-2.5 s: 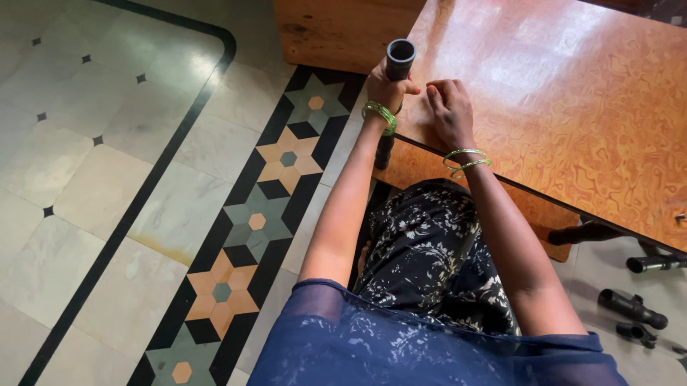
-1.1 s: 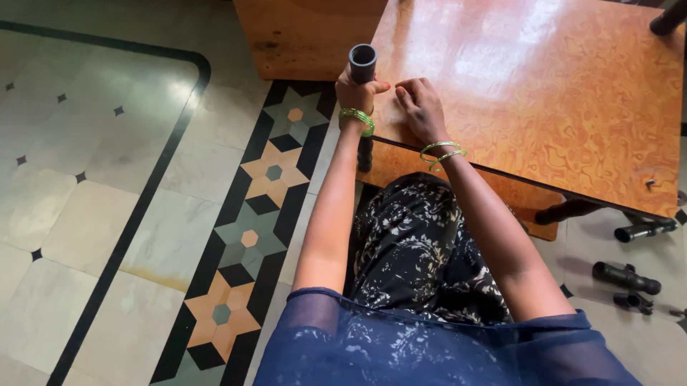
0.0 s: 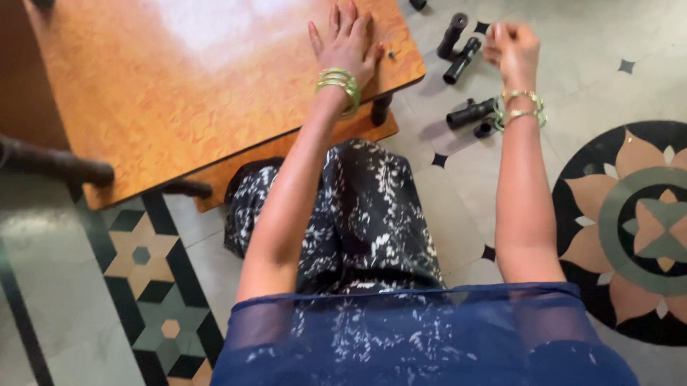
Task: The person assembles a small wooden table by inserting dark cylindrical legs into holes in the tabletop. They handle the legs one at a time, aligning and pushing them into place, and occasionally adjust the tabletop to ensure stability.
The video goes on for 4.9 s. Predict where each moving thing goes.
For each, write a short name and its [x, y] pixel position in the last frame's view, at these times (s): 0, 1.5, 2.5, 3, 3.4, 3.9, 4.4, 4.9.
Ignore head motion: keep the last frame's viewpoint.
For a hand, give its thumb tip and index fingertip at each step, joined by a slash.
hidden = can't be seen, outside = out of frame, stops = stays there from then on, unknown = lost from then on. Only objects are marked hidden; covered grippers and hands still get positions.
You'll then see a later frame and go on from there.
dark open-ended leg tube: [54, 163] [54, 163] [54, 163] [106, 182] [111, 182] [111, 181] [109, 181] [105, 182]
short dark connector cap: hidden hidden [199, 94] [74, 148] stops
left hand: [378, 46]/[364, 12] outside [138, 131]/[130, 128] [113, 166]/[60, 167] [118, 167]/[72, 163] stops
right hand: [499, 27]/[494, 32] [410, 54]/[417, 44] [197, 111]/[174, 80] [85, 176]/[25, 163] [85, 176]/[34, 169] [75, 173]/[32, 162] [64, 173]/[40, 162] [67, 176]/[29, 168]

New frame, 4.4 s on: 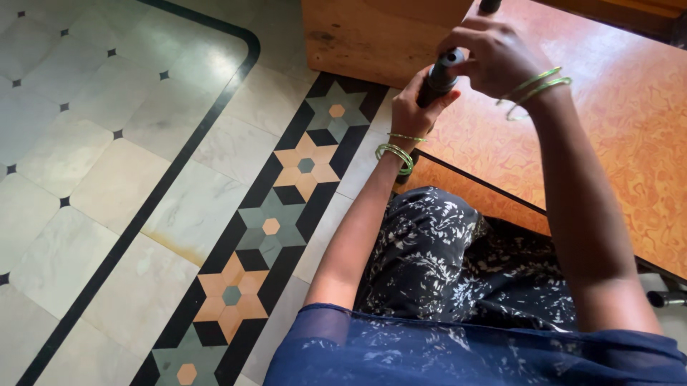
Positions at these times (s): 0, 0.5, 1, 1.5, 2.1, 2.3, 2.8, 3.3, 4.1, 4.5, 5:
short dark connector cap: [450, 61] [451, 59] [451, 61] [450, 65] [449, 61] [447, 59] [444, 58] [432, 48] stops
left hand: [457, 93]/[436, 66] [457, 92]/[435, 65] [459, 91]/[437, 63] [462, 90]/[441, 62] [454, 58]/[450, 42] [465, 64]/[443, 41] [459, 61]/[439, 30] [439, 50]/[436, 22] [681, 191]/outside [685, 194]/outside outside
right hand: [446, 68]/[448, 51] [445, 71]/[440, 48] [447, 71]/[446, 52] [478, 60]/[477, 42] [469, 95]/[472, 89] [467, 96]/[470, 89] [469, 95]/[473, 87] [494, 106]/[489, 100] outside [679, 271]/outside outside

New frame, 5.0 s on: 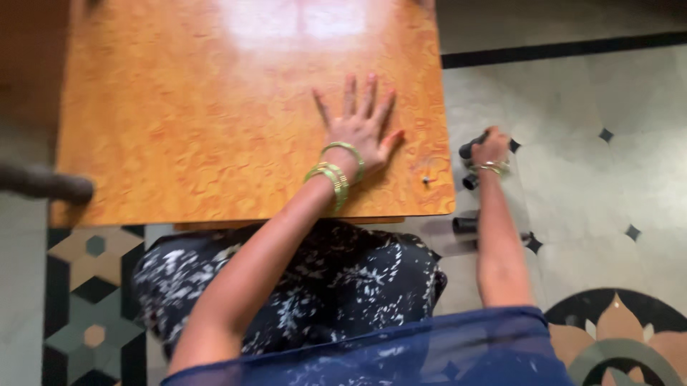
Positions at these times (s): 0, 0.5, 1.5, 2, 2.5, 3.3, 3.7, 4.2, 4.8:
dark leg tube with flat end: [477, 145] [373, 123] outside outside outside outside outside outside outside
left hand: [403, 132]/[392, 88] [379, 143]/[336, 75] [50, 187]/outside [67, 180]/[17, 163] [58, 180]/[10, 161] [52, 178]/[5, 161] [51, 178]/outside [58, 176]/[8, 158] [68, 171]/[15, 155]
right hand: [480, 140]/[492, 125] [407, 60]/[437, 14] outside outside outside outside outside outside outside

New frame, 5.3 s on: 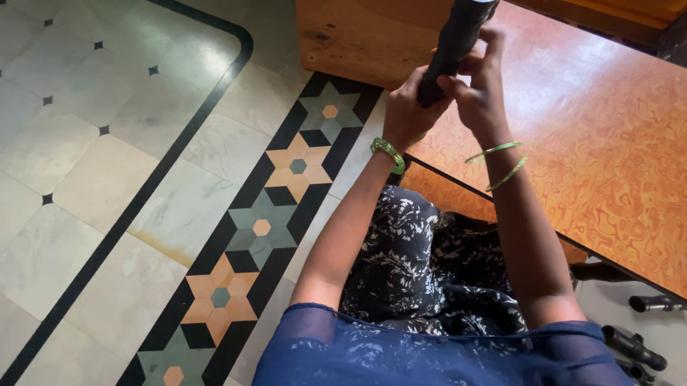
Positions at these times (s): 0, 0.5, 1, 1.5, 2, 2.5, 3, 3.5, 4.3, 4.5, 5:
dark leg tube with flat end: [453, 45] [448, 42] [444, 33] [440, 36] [442, 38] [442, 36] [429, 38] outside stops
dark open-ended leg tube: [633, 347] [633, 347] [633, 347] [633, 347] [633, 347] [633, 347] [633, 347] [633, 347] [634, 335] [630, 335] outside
left hand: [451, 96]/[433, 67] [469, 75]/[438, 51] [459, 56]/[444, 48] [457, 60]/[442, 57] [454, 61]/[441, 47] [451, 66]/[440, 56] [439, 50]/[414, 38] [564, 105]/[550, 67] outside outside outside
right hand: [441, 80]/[467, 37] [457, 97]/[470, 85] [446, 107]/[458, 92] [445, 108]/[459, 93] [444, 109]/[458, 93] [444, 112]/[459, 95] [453, 125]/[461, 110] [657, 158]/[664, 149] [609, 310]/[625, 321] [599, 308]/[611, 319] outside

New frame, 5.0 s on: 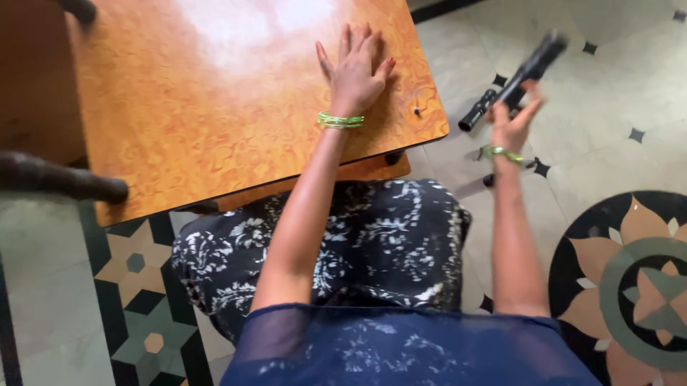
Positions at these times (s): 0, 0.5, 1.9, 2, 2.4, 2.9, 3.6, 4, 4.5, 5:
dark open-ended leg tube: [528, 75] [389, 70] [348, 79] [353, 78] [372, 72] [371, 79] [362, 75] stops
left hand: [390, 60]/[375, 32] [344, 98]/[335, 51] [365, 111]/[366, 94] [365, 113]/[366, 94] [368, 110]/[362, 90] [365, 108]/[361, 88] [364, 107]/[361, 93] [370, 111]/[362, 90] [358, 105]/[362, 90] [360, 103]/[362, 90]
right hand: [500, 106]/[525, 88] [443, 10]/[426, 0] [379, 104]/[382, 72] [378, 107]/[376, 70] [375, 115]/[380, 76] [370, 114]/[375, 70] [367, 100]/[379, 58] [361, 103]/[369, 57] stops

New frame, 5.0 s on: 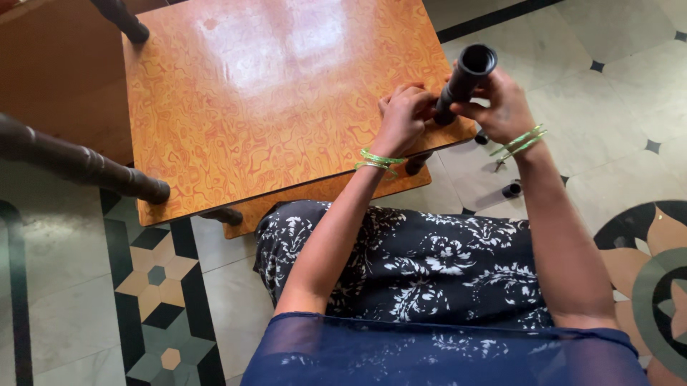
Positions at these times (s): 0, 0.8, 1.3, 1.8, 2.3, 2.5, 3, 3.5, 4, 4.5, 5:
right hand: [446, 111]/[460, 65] [444, 109]/[462, 60] [445, 113]/[464, 68] [443, 114]/[457, 70] [448, 112]/[453, 71] [445, 117]/[454, 78] [447, 115]/[450, 70] [444, 117]/[448, 83] [448, 116]/[451, 73] [448, 115]/[453, 76] [452, 113]/[455, 70]

